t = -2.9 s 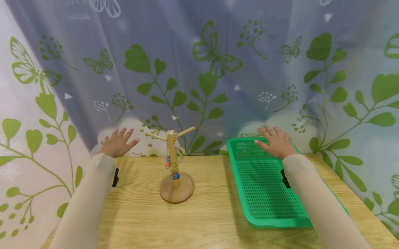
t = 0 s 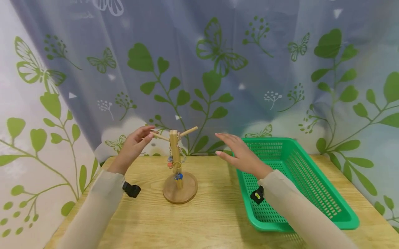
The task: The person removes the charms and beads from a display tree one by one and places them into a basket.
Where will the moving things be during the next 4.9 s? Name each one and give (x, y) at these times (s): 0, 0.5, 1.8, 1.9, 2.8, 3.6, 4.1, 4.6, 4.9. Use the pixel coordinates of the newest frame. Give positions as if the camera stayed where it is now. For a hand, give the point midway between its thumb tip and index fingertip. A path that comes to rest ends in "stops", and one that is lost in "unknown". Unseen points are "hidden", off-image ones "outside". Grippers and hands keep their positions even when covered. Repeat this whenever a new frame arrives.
left hand: (157, 130) (162, 134) (166, 137) stops
right hand: (215, 142) (199, 145) (183, 149) (183, 149) (180, 150) (184, 145) (185, 138) (186, 134) (190, 133)

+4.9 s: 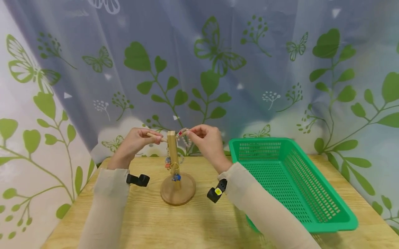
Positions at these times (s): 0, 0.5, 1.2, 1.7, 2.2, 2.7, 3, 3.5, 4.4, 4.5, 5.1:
pale bead bracelet with pink charm: (185, 138) (190, 135) (198, 132) (212, 138) (232, 141) (249, 148) (255, 150) (263, 157) (256, 177) stops
right hand: (188, 133) (192, 130) (201, 127) (211, 131) (231, 134) (248, 140) (253, 143) (261, 148) (259, 158) (259, 157) (250, 143)

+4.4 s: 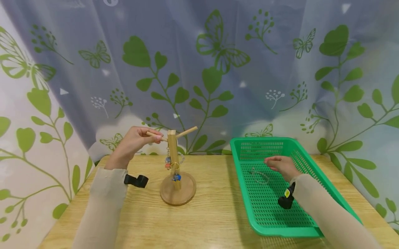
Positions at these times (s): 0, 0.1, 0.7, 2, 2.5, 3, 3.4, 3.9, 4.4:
right hand: (261, 158) (261, 157) (252, 143) (208, 156) (192, 170) (184, 182) (183, 183) (183, 183) (182, 180)

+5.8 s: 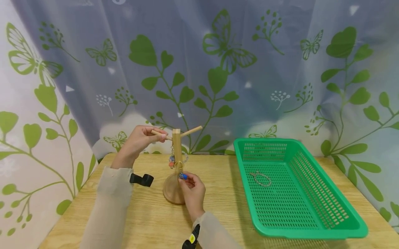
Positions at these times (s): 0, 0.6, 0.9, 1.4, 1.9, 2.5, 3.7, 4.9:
blue charm keychain: (183, 175) (182, 177) (180, 177) (180, 176) (179, 178) (179, 180) (181, 181) (201, 178)
right hand: (183, 173) (182, 176) (180, 176) (180, 176) (179, 177) (178, 180) (180, 181) (199, 178)

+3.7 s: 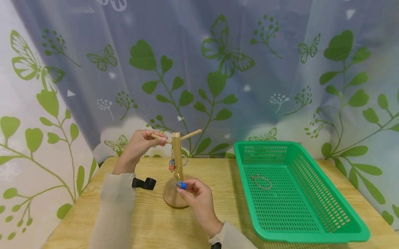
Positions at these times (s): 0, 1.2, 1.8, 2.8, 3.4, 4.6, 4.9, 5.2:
blue charm keychain: (181, 184) (201, 181) (215, 180) (259, 165) (269, 161) (264, 167) (266, 171) (262, 182)
gray and pink charm keychain: (172, 165) (172, 165) (172, 165) (172, 165) (172, 165) (169, 168) (168, 170) (168, 172)
left hand: (169, 138) (169, 139) (168, 144) (177, 141) (182, 139) (175, 143) (172, 144) (169, 144)
right hand: (180, 184) (199, 181) (214, 179) (253, 165) (264, 160) (262, 166) (264, 167) (265, 162)

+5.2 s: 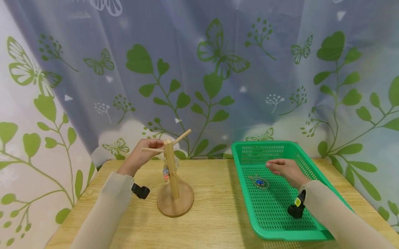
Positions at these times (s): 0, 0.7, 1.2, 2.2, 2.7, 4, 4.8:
gray and pink charm keychain: (166, 174) (166, 171) (166, 173) (171, 179) (172, 179) (167, 181) (167, 182)
left hand: (167, 146) (161, 147) (155, 151) (156, 161) stops
right hand: (262, 161) (250, 158) (234, 160) (187, 195) (182, 185) (170, 181) (169, 181)

